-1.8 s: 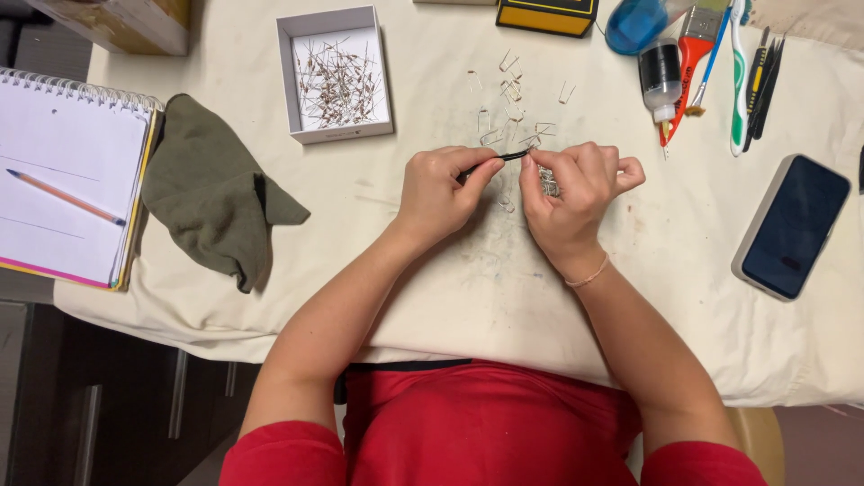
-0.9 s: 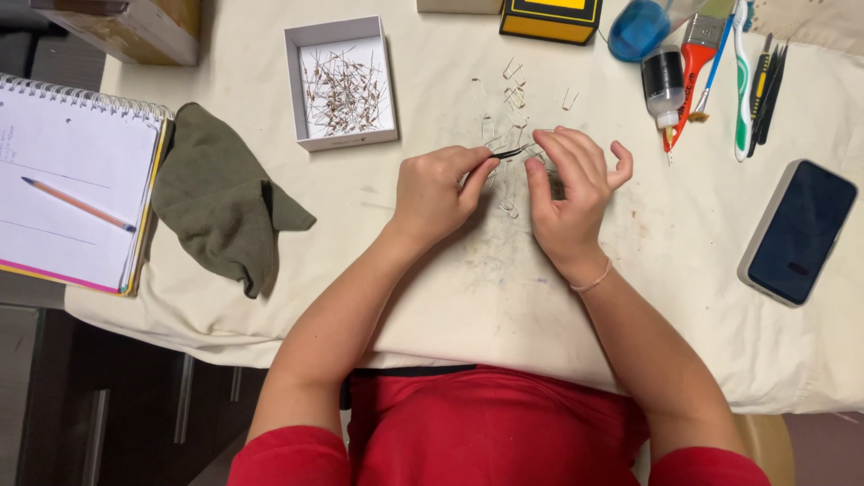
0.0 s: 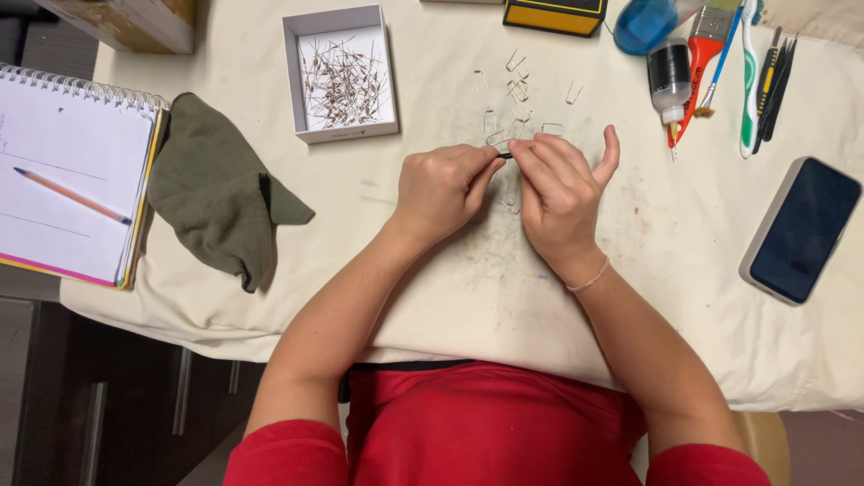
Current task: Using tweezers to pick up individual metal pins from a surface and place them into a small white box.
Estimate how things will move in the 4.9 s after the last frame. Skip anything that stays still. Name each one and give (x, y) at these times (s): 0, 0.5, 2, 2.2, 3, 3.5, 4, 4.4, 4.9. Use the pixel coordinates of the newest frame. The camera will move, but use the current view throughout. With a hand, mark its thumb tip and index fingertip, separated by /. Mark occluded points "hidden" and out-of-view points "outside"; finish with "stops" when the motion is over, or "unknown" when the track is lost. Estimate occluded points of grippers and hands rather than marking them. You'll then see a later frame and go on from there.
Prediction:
black curved tweezers: (501, 157) (428, 83) (462, 108) (497, 135) (484, 159) (500, 160) (509, 160) stops
thin metal pin: (466, 91) (431, 63) hidden hidden hidden hidden hidden hidden hidden
thin metal pin: hidden hidden (543, 136) (555, 138) (513, 161) (539, 147) stops
left hand: (495, 160)/(499, 158) (424, 96)/(439, 106) (458, 112)/(473, 131) (496, 141)/(503, 150) (510, 167)/(510, 160) (510, 161)/(520, 153) (507, 158)/(518, 163) stops
right hand: (524, 157)/(508, 142) (527, 168)/(557, 114) (548, 150)/(544, 137) (565, 148)/(559, 126) (518, 169)/(521, 159) (556, 143)/(550, 141) (551, 147)/(549, 144) (542, 150)/(546, 144) (539, 152)/(541, 163)

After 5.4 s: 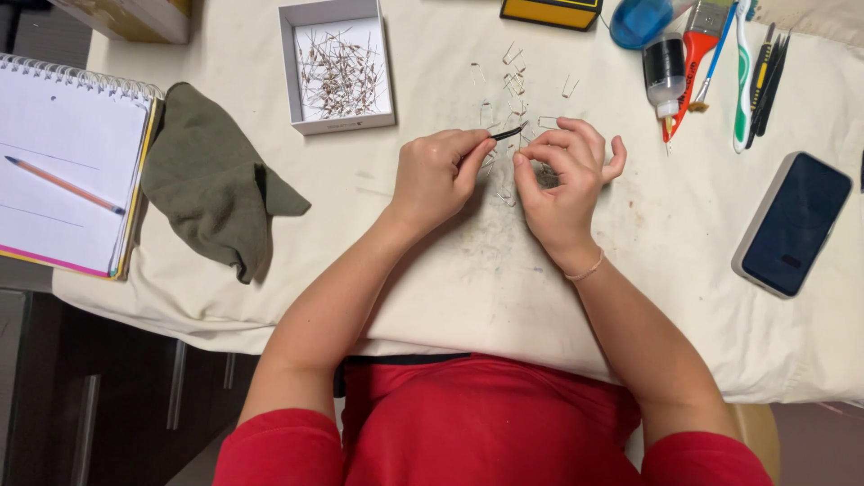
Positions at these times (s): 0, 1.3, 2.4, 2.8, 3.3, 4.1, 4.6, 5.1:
black curved tweezers: (494, 138) (500, 151) (374, 81) (398, 87) (499, 154) stops
thin metal pin: (521, 132) (516, 150) hidden hidden hidden hidden hidden hidden
thin metal pin: hidden hidden hidden (517, 151) (531, 147) (546, 132) (540, 141) (535, 134)
left hand: (487, 142)/(494, 141) (487, 155)/(491, 158) (357, 65)/(378, 63) (392, 67)/(416, 70) (502, 160)/(511, 155) (505, 151)/(518, 144) (500, 152)/(511, 161) (498, 150)/(507, 159)
right hand: (517, 154)/(519, 159) (523, 147)/(521, 140) (513, 165)/(523, 157) (532, 154)/(527, 161) (520, 153)/(524, 155) (569, 123)/(568, 122) (558, 129)/(557, 128) (537, 140)/(536, 138)

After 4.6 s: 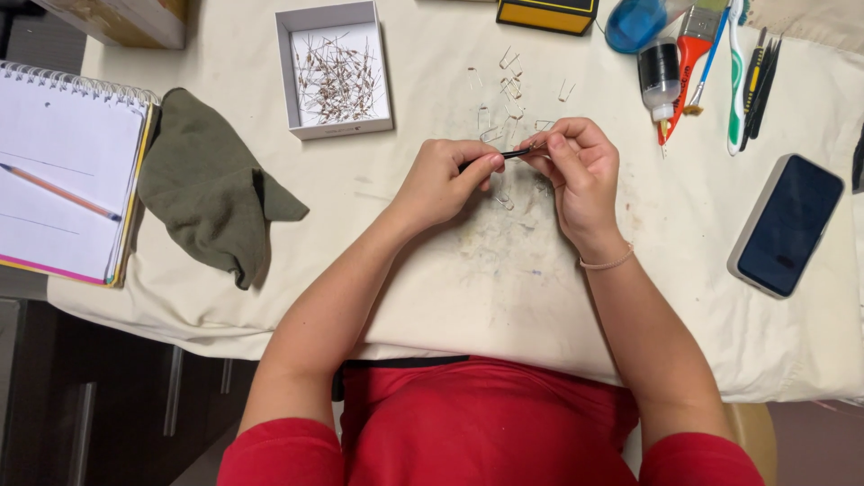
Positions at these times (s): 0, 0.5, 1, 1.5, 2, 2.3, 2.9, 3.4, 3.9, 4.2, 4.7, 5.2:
black curved tweezers: (498, 157) (494, 154) (497, 150) (498, 150) (488, 134) (502, 153) (502, 155) (501, 155) (462, 109) (348, 80) (348, 84) (460, 98)
thin metal pin: (536, 146) (531, 139) (528, 140) (525, 140) (516, 124) (522, 145) (520, 150) (520, 151) (484, 83) hidden hidden hidden
left hand: (496, 156)/(507, 165) (494, 154)/(503, 164) (493, 153)/(500, 152) (494, 153)/(499, 152) (481, 140)/(484, 141) (495, 158)/(494, 158) (493, 159)/(491, 162) (492, 159)/(491, 161) (460, 111)/(471, 120) (334, 67)/(352, 66) (326, 69)/(349, 57) (457, 105)/(473, 107)
right hand: (553, 133)/(552, 132) (532, 144)/(532, 143) (530, 146)/(528, 146) (527, 152)/(527, 148) (530, 150)/(529, 132) (528, 146)/(522, 130) (527, 149)/(524, 136) (527, 150)/(524, 140) (534, 138)/(561, 104) (512, 163)/(523, 152) (519, 158)/(516, 158) (526, 146)/(521, 140)

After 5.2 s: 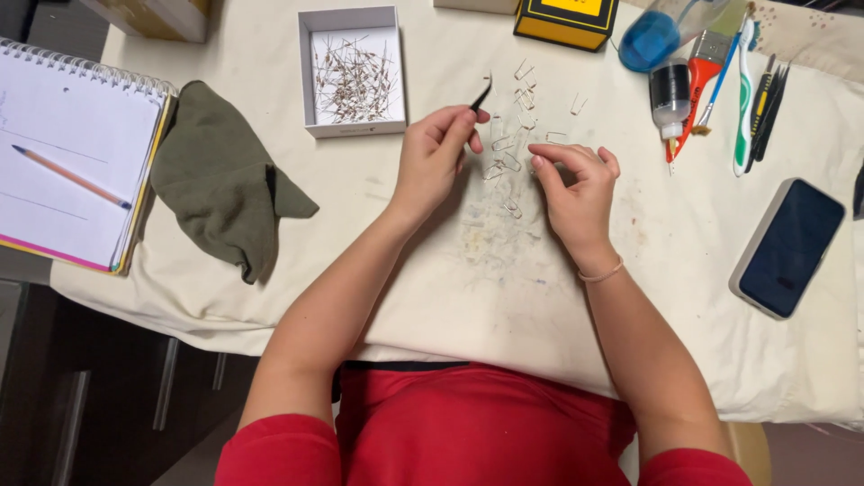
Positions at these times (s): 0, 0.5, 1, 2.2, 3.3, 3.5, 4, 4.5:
black curved tweezers: (474, 107) (524, 163) (528, 172) (511, 155) (511, 159) (512, 162) (518, 159) (509, 150)
thin metal pin: (529, 154) (553, 151) (551, 163) (560, 135) (548, 146) (547, 153) (547, 153) (541, 143)
left hand: (470, 113)/(485, 116) (521, 168)/(533, 162) (529, 176)/(543, 165) (512, 159)/(522, 145) (508, 161)/(518, 159) (510, 162)/(520, 161) (509, 161)/(516, 162) (503, 153)/(504, 155)
right hand: (535, 156)/(530, 151) (553, 152)/(563, 146) (554, 151)/(563, 151) (574, 140)/(572, 137) (547, 153)/(550, 145) (546, 156)/(548, 155) (542, 162)/(543, 167) (546, 161)/(546, 159)

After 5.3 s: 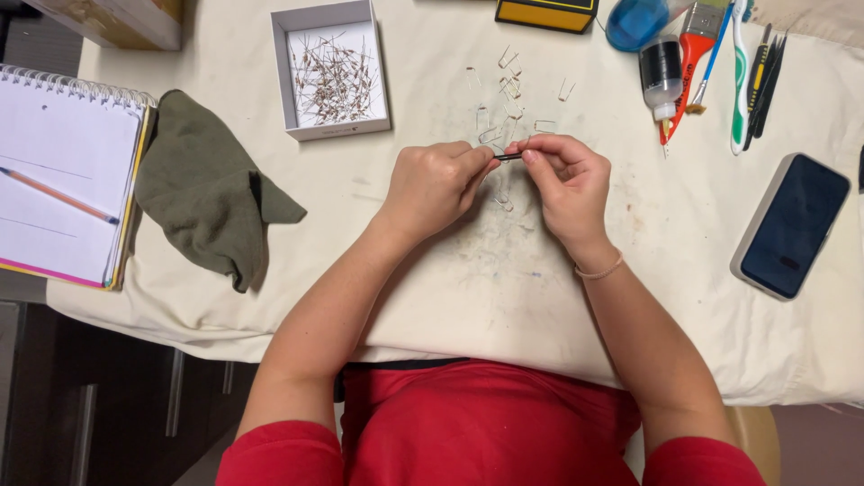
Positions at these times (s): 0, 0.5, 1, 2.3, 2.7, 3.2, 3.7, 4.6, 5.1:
black curved tweezers: (498, 158) (500, 160) (480, 130) (442, 89) (508, 151) (501, 149) (497, 152) (497, 155) (506, 159)
thin metal pin: (520, 154) (513, 156) (507, 116) hidden hidden hidden hidden hidden hidden
thin metal pin: hidden hidden hidden (509, 149) (543, 132) (519, 153) (540, 137) (534, 142) (538, 148)
left hand: (490, 161)/(488, 166) (492, 163)/(490, 168) (476, 131)/(484, 137) (438, 93)/(456, 95) (513, 154)/(521, 140) (505, 152)/(514, 137) (501, 155)/(509, 143) (495, 157)/(503, 157) (500, 160)/(506, 161)
right hand: (524, 151)/(523, 141) (521, 158)/(514, 150) (548, 143)/(571, 104) (515, 155)/(517, 148) (543, 139)/(549, 131) (518, 153)/(523, 146) (551, 138)/(546, 135) (541, 139)/(569, 120) (538, 147)/(541, 151)

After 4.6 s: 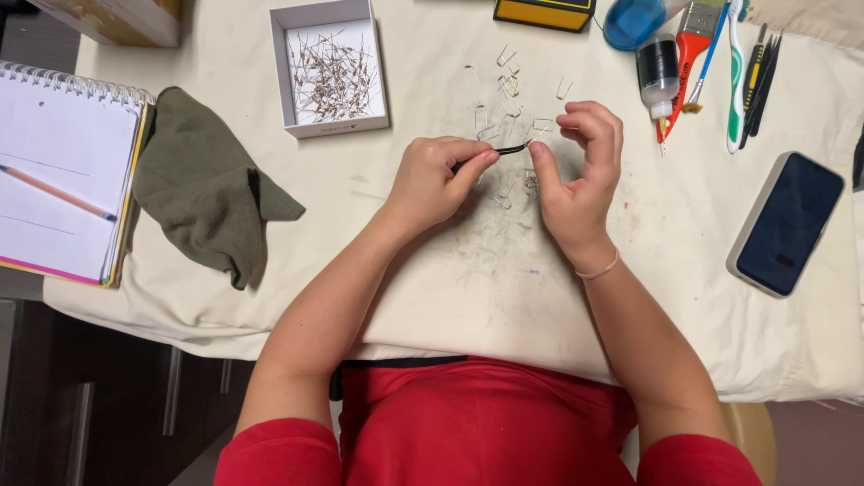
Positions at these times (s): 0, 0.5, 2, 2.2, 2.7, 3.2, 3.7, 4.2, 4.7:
black curved tweezers: (494, 153) (502, 156) (503, 160) (499, 158) (498, 159) (396, 77) (350, 82) (372, 87) (386, 87)
thin metal pin: (531, 139) (534, 145) (521, 154) (517, 154) (514, 156) (395, 43) hidden hidden hidden
left hand: (492, 154)/(500, 154) (497, 158)/(502, 158) (494, 164)/(490, 165) (491, 161)/(487, 164) (489, 163)/(487, 167) (392, 82)/(411, 98) (336, 74)/(355, 74) (357, 75)/(380, 80) (373, 78)/(398, 86)
right hand: (538, 136)/(565, 117) (535, 144)/(537, 148) (528, 148)/(523, 143) (522, 152)/(518, 142) (522, 153)/(515, 151) (539, 141)/(534, 127) (501, 169)/(507, 156) (449, 195)/(511, 120) (461, 102)/(466, 74)

